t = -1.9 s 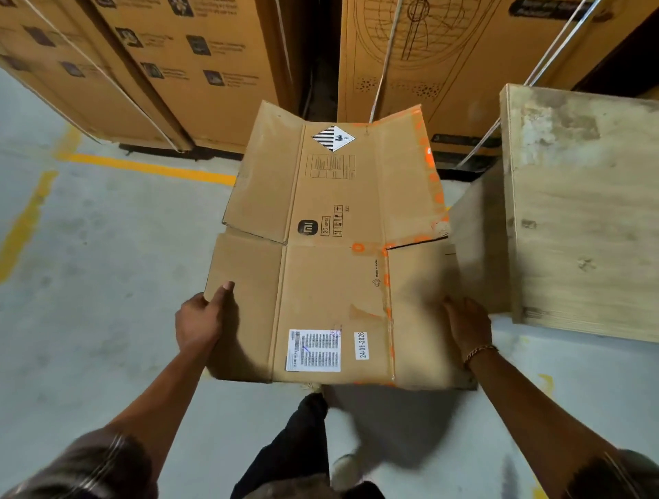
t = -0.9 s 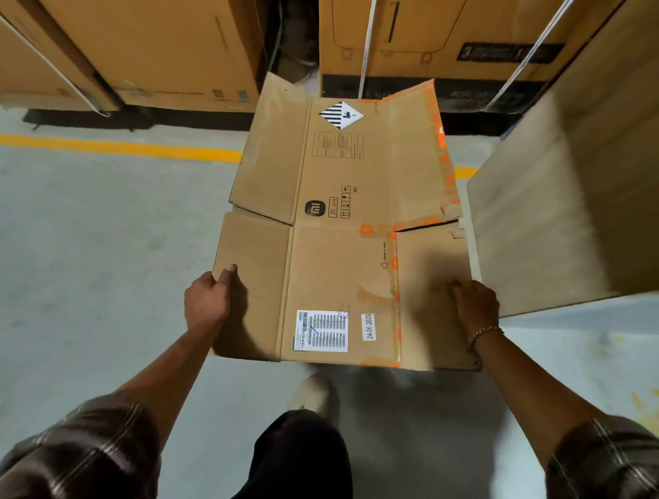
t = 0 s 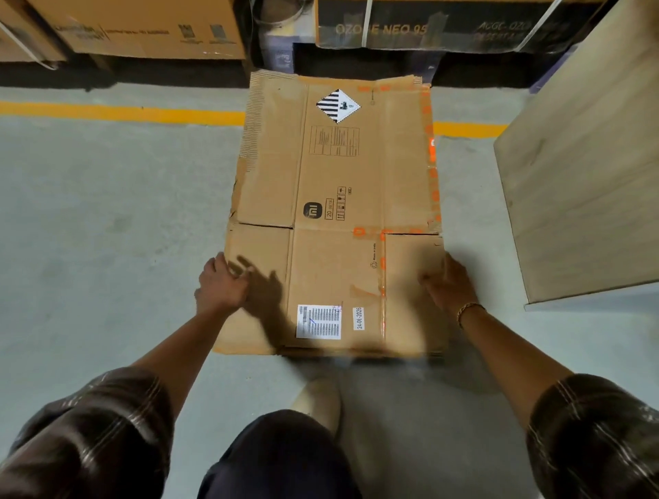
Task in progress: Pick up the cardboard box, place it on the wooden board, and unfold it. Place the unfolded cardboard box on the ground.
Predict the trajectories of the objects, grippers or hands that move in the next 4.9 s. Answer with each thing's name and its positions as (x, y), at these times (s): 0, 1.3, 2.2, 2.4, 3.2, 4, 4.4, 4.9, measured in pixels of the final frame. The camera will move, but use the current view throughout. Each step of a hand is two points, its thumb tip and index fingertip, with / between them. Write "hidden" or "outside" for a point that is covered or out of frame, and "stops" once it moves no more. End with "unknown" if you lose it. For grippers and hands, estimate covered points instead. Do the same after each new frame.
flattened cardboard box with orange tape and white labels: (336, 226) (338, 253) stops

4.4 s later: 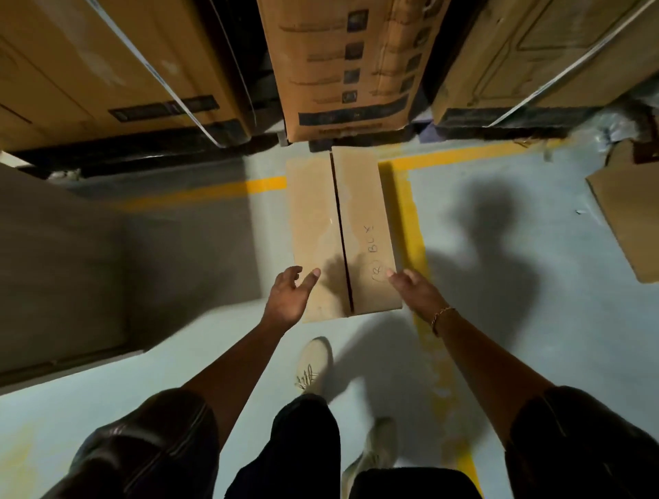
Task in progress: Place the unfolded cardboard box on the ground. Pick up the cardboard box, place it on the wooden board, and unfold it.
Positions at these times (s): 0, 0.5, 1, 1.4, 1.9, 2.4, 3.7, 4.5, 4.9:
brown cardboard box with handwritten '8 BOX': (342, 233) (341, 235) (338, 239) (334, 238) outside hidden hidden hidden hidden
left hand: (317, 267)/(303, 269) (313, 270)/(300, 276) (307, 268)/(300, 278) (268, 292)/(263, 306) unknown
right hand: (388, 272)/(394, 273) (372, 265)/(382, 264) (372, 269)/(377, 268) (398, 288)/(407, 287) unknown

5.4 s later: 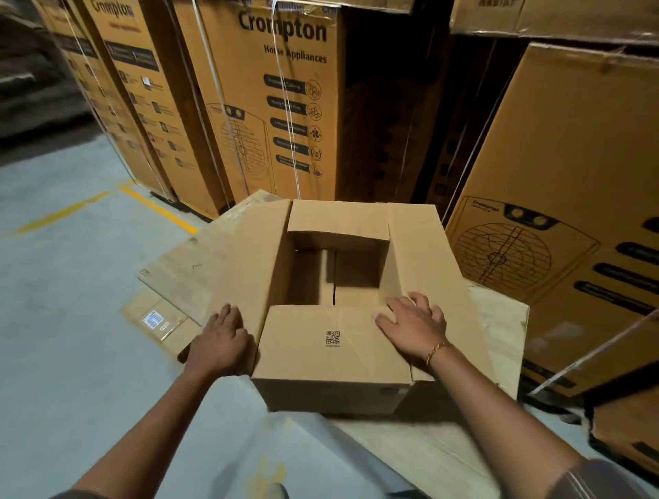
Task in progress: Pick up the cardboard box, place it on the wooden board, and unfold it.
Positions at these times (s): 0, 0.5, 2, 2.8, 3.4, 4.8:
brown cardboard box with handwritten '8 BOX': (335, 303) (332, 324) (326, 290) (331, 290) (338, 276) (266, 245)
left hand: (243, 328)/(236, 317) (253, 322)/(238, 330) (280, 281)/(267, 242) (284, 272)/(269, 242) (271, 317)/(267, 294) (236, 256)/(238, 234)
right hand: (376, 311)/(381, 307) (373, 429)/(378, 383) (350, 208)/(362, 194) (422, 263)/(452, 249) (441, 238)/(444, 243) (283, 289)/(303, 281)

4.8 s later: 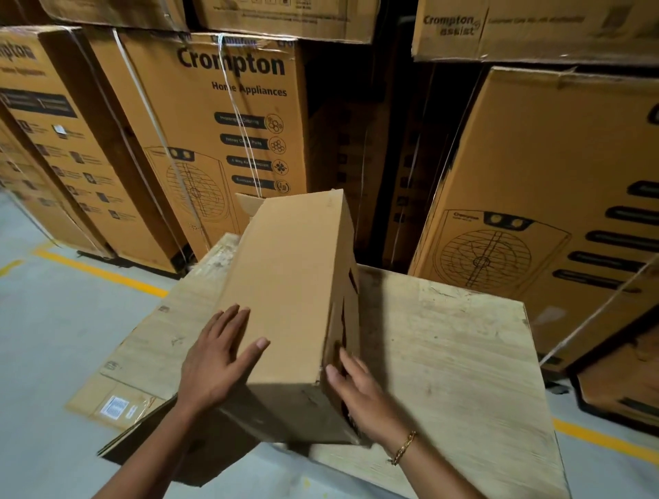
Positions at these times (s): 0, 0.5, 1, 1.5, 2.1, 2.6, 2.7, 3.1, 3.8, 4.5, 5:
brown cardboard box with handwritten '8 BOX': (288, 314) (229, 322) (210, 320) (224, 327) (223, 323) (218, 333) (228, 336) (250, 329) (270, 320) (256, 330) (236, 327)
left hand: (260, 339)/(247, 306) (150, 349)/(157, 335) (209, 315)/(194, 274) (239, 320)/(220, 299) (238, 328)/(227, 307) (233, 425)/(211, 434) (252, 478)/(222, 492) (264, 442)/(269, 391) (338, 386)/(307, 314) (246, 354)/(249, 379) (189, 343)/(198, 371)
right hand: (327, 365)/(336, 344) (256, 345)/(282, 315) (239, 340)/(269, 316) (252, 321)/(272, 306) (283, 300)/(292, 303) (288, 304)/(290, 310) (305, 302)/(304, 303) (323, 333)/(346, 337) (359, 356)/(353, 351) (220, 309)/(239, 278) (291, 338)/(294, 298)

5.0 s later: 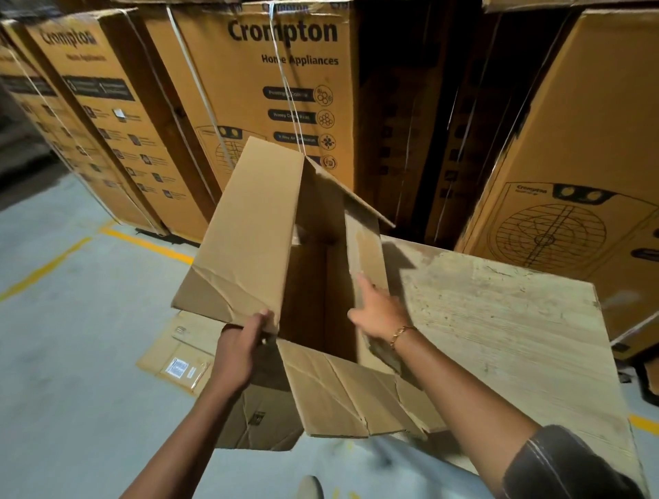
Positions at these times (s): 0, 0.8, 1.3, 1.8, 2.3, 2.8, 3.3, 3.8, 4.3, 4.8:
brown cardboard box with handwritten '8 BOX': (304, 298) (341, 294) (374, 294) (371, 282) (373, 299) (372, 304) (371, 306) (361, 327) (277, 333) (112, 313)
left hand: (266, 311)/(273, 337) (387, 314)/(359, 322) (437, 330)/(412, 293) (415, 316)/(412, 274) (330, 314)/(328, 288) (315, 321)/(314, 297) (279, 322)/(264, 332) (264, 338)/(250, 364) (155, 375)/(148, 411) outside
right hand: (353, 311)/(354, 273) (443, 335)/(439, 297) (493, 355)/(485, 348) (491, 291)/(498, 279) (454, 305)/(470, 291) (424, 352)/(452, 340) (432, 400)/(454, 415) (448, 411)/(458, 423) (382, 413)/(389, 424) (213, 363)/(224, 372)

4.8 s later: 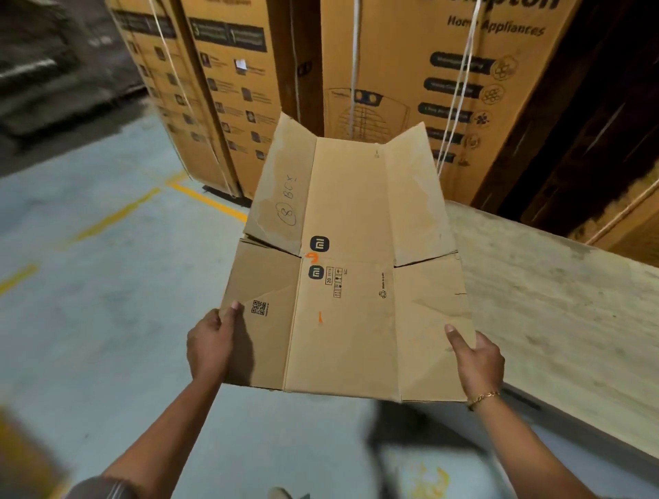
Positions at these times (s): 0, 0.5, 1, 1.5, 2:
brown cardboard box with handwritten '8 BOX': (348, 263) (239, 234) (234, 230) (263, 241) (280, 270)
left hand: (228, 300)/(228, 332) (135, 260)/(123, 286) (156, 235)/(149, 256) (206, 235)/(197, 248) (233, 264)/(225, 275)
right hand: (450, 327)/(450, 337) (315, 285)/(319, 294) (287, 272)/(291, 283) (297, 282)/(298, 294) (305, 306)/(304, 316)

